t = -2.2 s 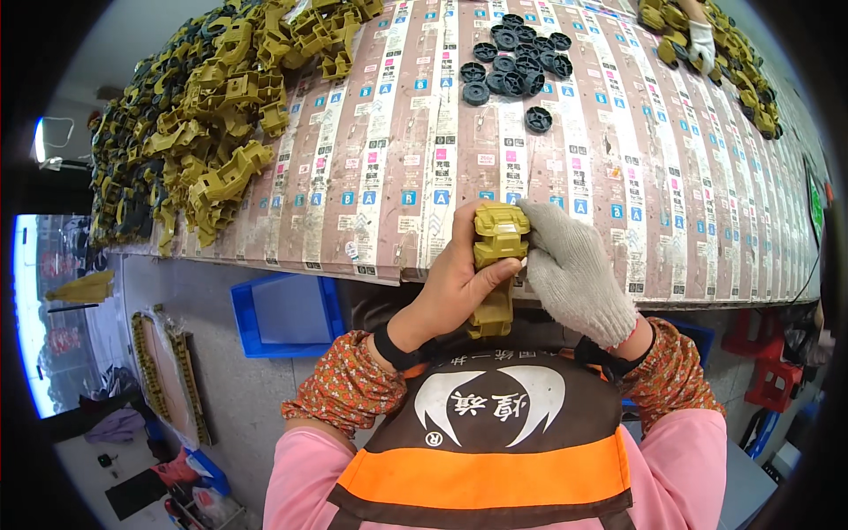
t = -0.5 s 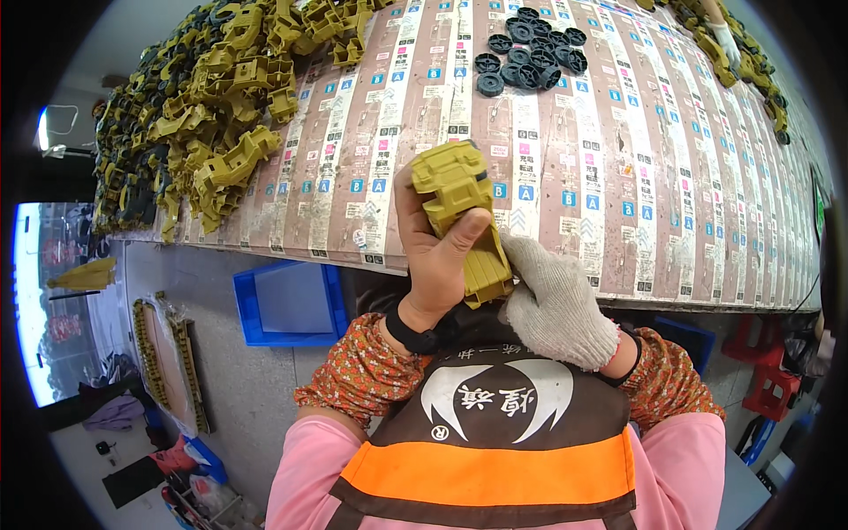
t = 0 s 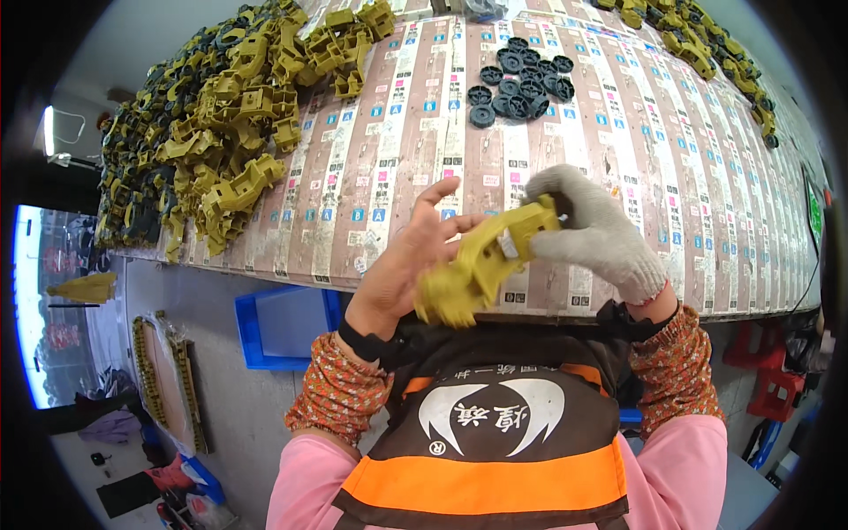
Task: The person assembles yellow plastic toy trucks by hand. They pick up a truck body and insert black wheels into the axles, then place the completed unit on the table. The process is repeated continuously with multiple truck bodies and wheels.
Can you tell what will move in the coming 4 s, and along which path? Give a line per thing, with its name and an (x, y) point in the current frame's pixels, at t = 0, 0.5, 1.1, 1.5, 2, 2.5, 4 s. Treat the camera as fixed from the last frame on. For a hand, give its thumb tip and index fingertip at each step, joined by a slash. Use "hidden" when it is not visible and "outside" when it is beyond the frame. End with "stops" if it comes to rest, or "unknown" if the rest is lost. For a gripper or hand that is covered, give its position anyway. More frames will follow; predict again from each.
yellow toy truck body: (488, 261) (438, 216) (446, 236) (470, 247) (486, 260) (469, 244) (426, 223)
black toy wheel: (560, 208) hidden hidden hidden (466, 230) (443, 220) hidden
black toy wheel: (538, 107) (538, 107) (523, 156) (502, 196) (516, 226) hidden (421, 170)
black toy wheel: (519, 109) (519, 109) (519, 109) (519, 109) (519, 109) (519, 109) (490, 250)
left hand: (441, 217)/(458, 182) (414, 189)/(423, 166) (442, 204)/(445, 185) (485, 228)/(458, 182) (508, 258)/(474, 196) (496, 249)/(453, 190) (431, 199)/(394, 173)
right hand: (538, 235)/(531, 198) (528, 181)/(530, 174) (533, 157)/(537, 155) (507, 212)/(502, 187) (524, 235)/(521, 218) (501, 219)/(498, 206) (500, 267)/(489, 238)

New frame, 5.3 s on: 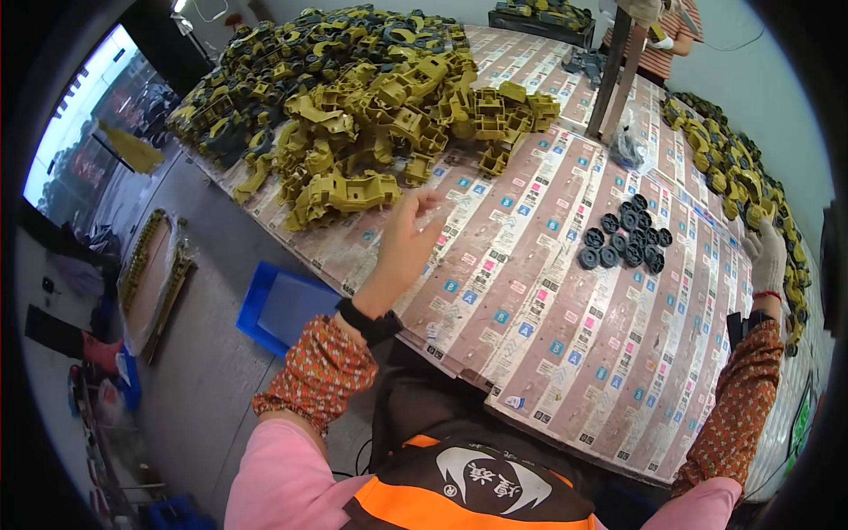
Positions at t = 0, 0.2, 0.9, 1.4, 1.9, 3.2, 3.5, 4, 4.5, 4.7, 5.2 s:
yellow toy truck body: (466, 123) (466, 123) (503, 175) (511, 313) (552, 310) (536, 382) (539, 385) (551, 393) (542, 389) (527, 358) (511, 340)
black toy wheel: (608, 257) (608, 257) (608, 257) (597, 285) (583, 315) (589, 359) (590, 362) (587, 361) (585, 361) (564, 319) (540, 298)
left hand: (446, 221)/(442, 199) (478, 185)/(467, 157) (474, 156)/(481, 148) (506, 280)/(503, 250) (536, 303)/(523, 256) (560, 362)/(562, 330) (562, 365)/(562, 330) (571, 396)/(574, 340) (563, 372)/(567, 335) (547, 328)/(546, 302) (521, 306)/(526, 295)
right hand: (762, 219)/(756, 217) (721, 227)/(719, 221) (668, 302)/(666, 287) (614, 258)/(613, 250) (576, 322)/(584, 316) (588, 370)/(582, 344) (593, 371)/(584, 346) (579, 391)/(594, 357) (586, 362)/(590, 350) (610, 274)/(614, 270) (587, 277)/(592, 265)

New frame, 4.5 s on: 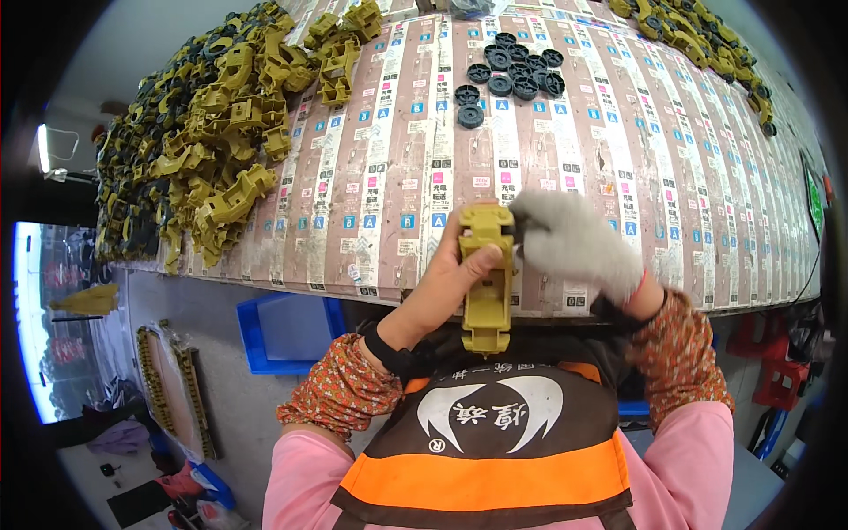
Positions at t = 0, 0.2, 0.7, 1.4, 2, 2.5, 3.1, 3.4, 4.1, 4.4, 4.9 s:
yellow toy truck body: (486, 276) (453, 251) (428, 241) (421, 232) (440, 238) (468, 272) (410, 214) (415, 221) (461, 239) (473, 244) (437, 231)
black toy wheel: (514, 223) (467, 191) (433, 183) (417, 166) (435, 168) (418, 219) (403, 271) hidden hidden hidden hidden
black toy wheel: (470, 117) (470, 117) (466, 133) (469, 250) hidden hidden hidden hidden hidden hidden hidden
black toy wheel: (553, 85) (553, 85) (553, 85) (553, 85) (553, 85) (553, 85) (548, 81) (564, 94) (491, 190) (503, 217) (463, 195)
left hand: (495, 246)/(487, 206) (449, 210)/(446, 185) (413, 203)/(420, 189) (404, 197)/(410, 180) (458, 233)/(388, 185) (477, 241)/(458, 184) (384, 178)/(413, 167) (395, 182)/(422, 178) (474, 218)/(437, 171) (494, 241)/(451, 181) (460, 235)/(407, 178)
right hand: (523, 223)/(523, 208) (500, 120)/(506, 114) (482, 137)/(482, 123) (487, 250)/(467, 234) (499, 294)/(481, 251) (494, 230)/(482, 181) (551, 104)/(544, 85) (563, 95)/(564, 82) (496, 205)/(489, 180) (504, 225)/(503, 205) (464, 210)/(460, 186)

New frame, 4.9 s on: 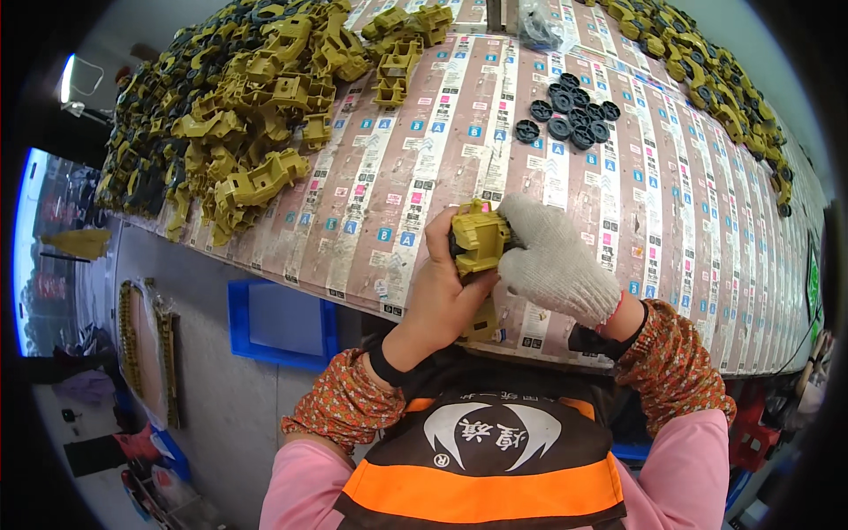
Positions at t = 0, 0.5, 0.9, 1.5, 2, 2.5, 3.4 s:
yellow toy truck body: (478, 265) (449, 253) (435, 255) (444, 262) (452, 269) (446, 264) (446, 273)
black toy wheel: (509, 235) (466, 205) (445, 211) hidden hidden (460, 216) (455, 227)
black toy wheel: (527, 131) (521, 130) (533, 155) (539, 17) hidden hidden hidden
black toy wheel: hidden hidden hidden hidden hidden (564, 113) (556, 163)
left hand: (499, 272)/(458, 206) (456, 220)/(446, 194) (435, 225)/(429, 205) (452, 251)/(427, 211) (466, 271)/(430, 218) (460, 260)/(425, 208) (437, 246)/(452, 235)
right hand: (511, 251)/(509, 225) (533, 127)/(525, 120) (537, 152)/(539, 143) (540, 12)/(546, 13) (557, 10)/(558, 9) (568, 120)/(561, 103) (566, 172)/(568, 157)

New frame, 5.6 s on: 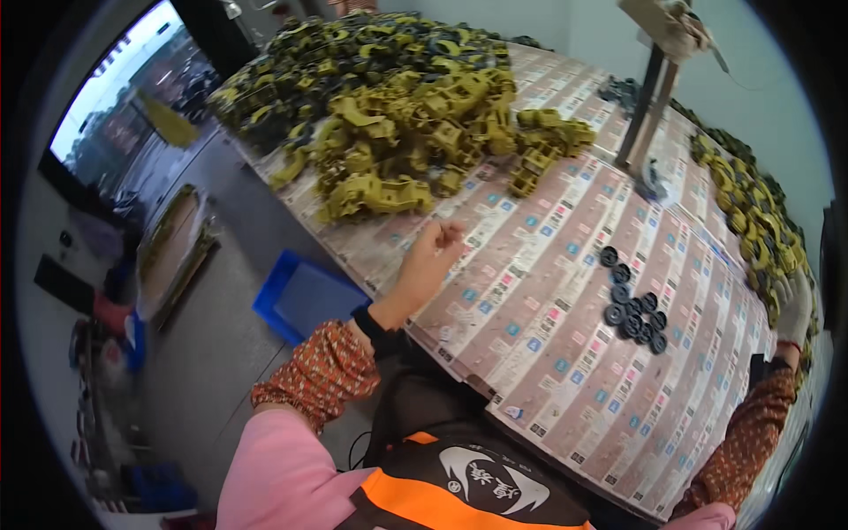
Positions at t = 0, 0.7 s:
yellow toy truck body: (382, 196) (378, 221)
left hand: (452, 252)/(454, 233) (376, 230)/(376, 212)
right hand: (775, 265)/(774, 253) (669, 342)/(669, 331)

